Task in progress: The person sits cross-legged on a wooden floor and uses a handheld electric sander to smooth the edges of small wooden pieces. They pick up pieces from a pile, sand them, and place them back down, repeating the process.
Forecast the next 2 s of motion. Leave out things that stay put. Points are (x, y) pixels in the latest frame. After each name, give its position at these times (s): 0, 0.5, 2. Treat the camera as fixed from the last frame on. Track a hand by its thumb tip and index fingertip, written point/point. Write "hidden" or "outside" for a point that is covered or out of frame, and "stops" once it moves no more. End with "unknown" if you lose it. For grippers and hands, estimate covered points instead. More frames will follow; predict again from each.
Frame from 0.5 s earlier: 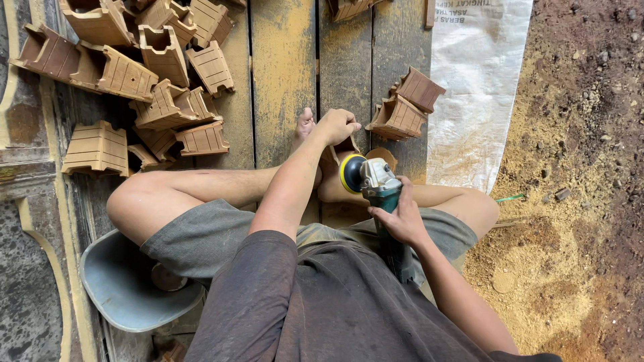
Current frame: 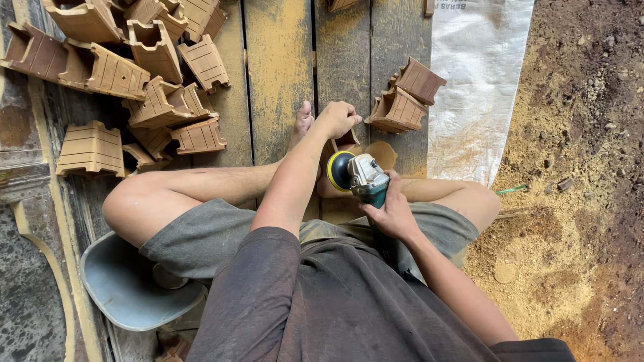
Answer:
teal electric sander with yellow disc: (369, 184) (375, 182) (393, 182)
left hand: (359, 117)/(354, 123) (360, 121)/(355, 126) (355, 139)/(352, 133)
right hand: (360, 204)/(383, 172) (366, 201)/(390, 171) (380, 199)/(409, 172)

